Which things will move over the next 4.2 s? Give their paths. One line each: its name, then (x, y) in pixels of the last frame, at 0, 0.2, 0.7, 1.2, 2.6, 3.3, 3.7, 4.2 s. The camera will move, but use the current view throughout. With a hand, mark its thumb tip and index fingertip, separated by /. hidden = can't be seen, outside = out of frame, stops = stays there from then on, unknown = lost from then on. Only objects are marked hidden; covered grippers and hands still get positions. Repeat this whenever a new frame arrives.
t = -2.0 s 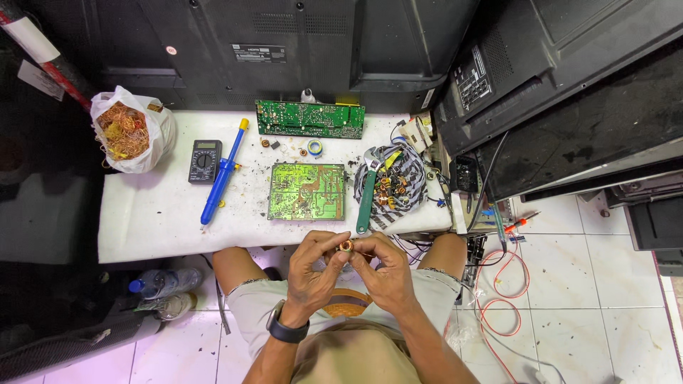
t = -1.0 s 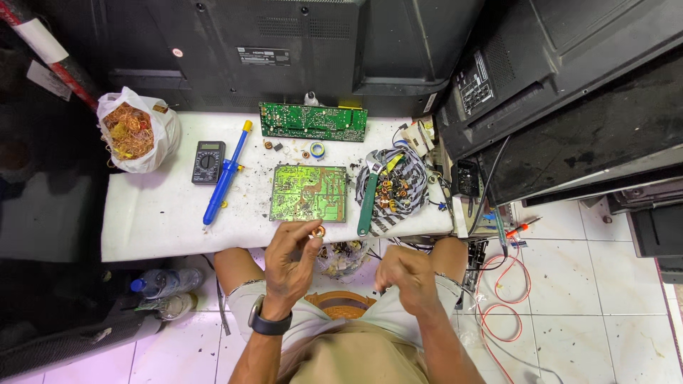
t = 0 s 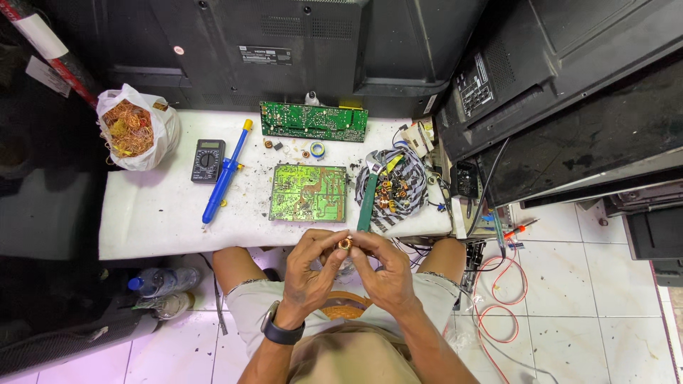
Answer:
left hand: (343, 252)/(346, 232) (346, 254)/(347, 234) (335, 247)/(334, 229) (331, 251)/(334, 233) (338, 252)/(343, 234) (332, 253)/(331, 235) (337, 256)/(338, 237) (335, 251)/(338, 233)
right hand: (353, 252)/(353, 234) (354, 252)/(353, 245) (359, 282)/(368, 283) (360, 256)/(364, 247) (362, 269)/(366, 274) (346, 260)/(355, 242) (347, 254)/(342, 250) (346, 253)/(343, 255)

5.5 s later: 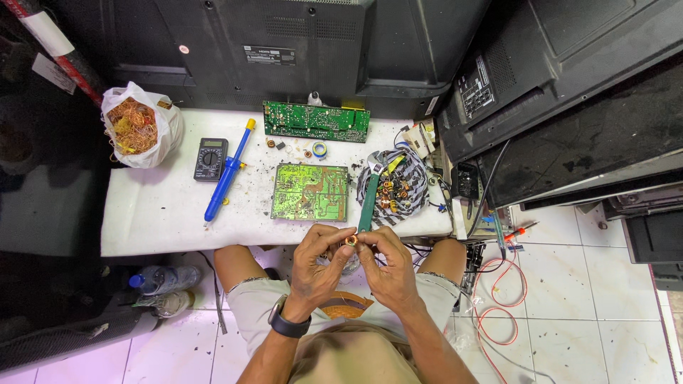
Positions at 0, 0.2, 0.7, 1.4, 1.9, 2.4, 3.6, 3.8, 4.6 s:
small copper-wound toroid coil: (350, 240) (353, 241) (351, 241) (350, 242) (355, 240) (334, 224) (338, 237) (337, 236) (346, 239)
left hand: (350, 244)/(353, 227) (351, 245)/(353, 228) (350, 244)/(352, 226) (350, 246)/(352, 231) (356, 244)/(356, 231) (335, 228)/(334, 215) (343, 243)/(338, 226) (344, 242)/(339, 225) (351, 245)/(346, 228)
right hand: (360, 241)/(354, 239) (359, 242)/(355, 238) (358, 242)/(357, 230) (359, 243)/(357, 241) (366, 236)/(371, 232) (395, 265)/(393, 245) (346, 243)/(341, 234) (343, 244)/(342, 242) (356, 245)/(352, 235)

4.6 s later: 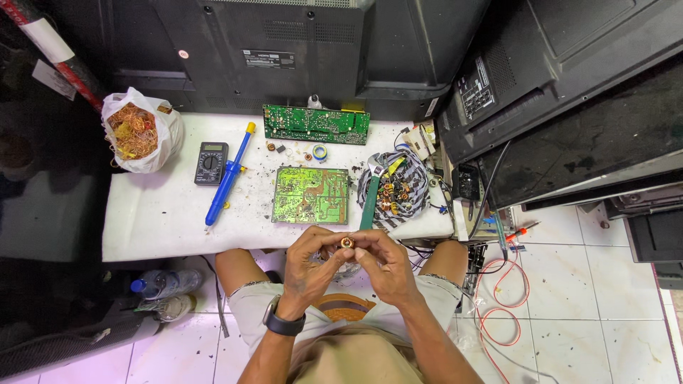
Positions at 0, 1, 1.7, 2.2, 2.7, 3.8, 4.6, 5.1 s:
small copper-wound toroid coil: (347, 243) (308, 215) (280, 210) (287, 219) (334, 238) (346, 243) (290, 221) (338, 246)
left hand: (352, 249)/(346, 232) (311, 219)/(306, 208) (279, 213)/(277, 205) (289, 220)/(284, 210) (341, 243)/(334, 228) (352, 249)/(347, 233) (291, 223)/(288, 210) (346, 255)/(337, 237)
right hand: (356, 249)/(353, 239) (338, 262)/(357, 272) (339, 256)/(362, 261) (356, 247)/(368, 236) (346, 247)/(344, 241) (358, 239)/(353, 237) (459, 237)/(436, 266) (350, 250)/(346, 241)

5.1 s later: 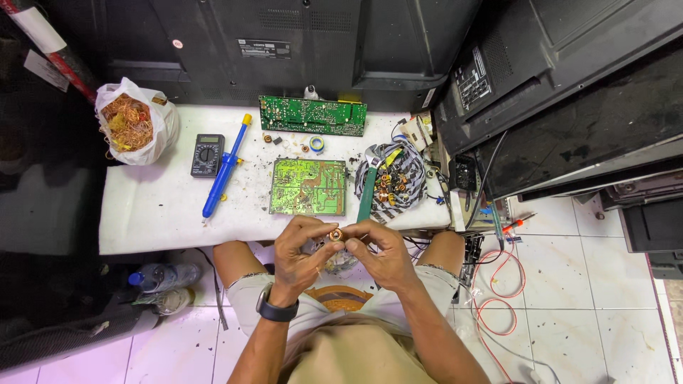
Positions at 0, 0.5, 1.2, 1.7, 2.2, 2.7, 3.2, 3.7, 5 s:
small copper-wound toroid coil: (335, 235) (342, 234) (344, 234) (324, 222) (274, 211) (302, 219) (341, 230) stops
left hand: (343, 243)/(335, 225) (348, 240)/(344, 223) (349, 241)/(345, 224) (325, 223)/(324, 211) (272, 215)/(277, 206) (302, 224)/(303, 212) (345, 237)/(342, 219) (350, 237)/(345, 221) (348, 241)/(340, 226)
right hand: (347, 238)/(343, 230) (350, 235)/(350, 231) (353, 236)/(346, 230) (380, 247)/(377, 265) (448, 225)/(431, 254) (376, 225)/(371, 220) (341, 241)/(338, 238) (348, 234)/(347, 227) (351, 233)/(351, 229)

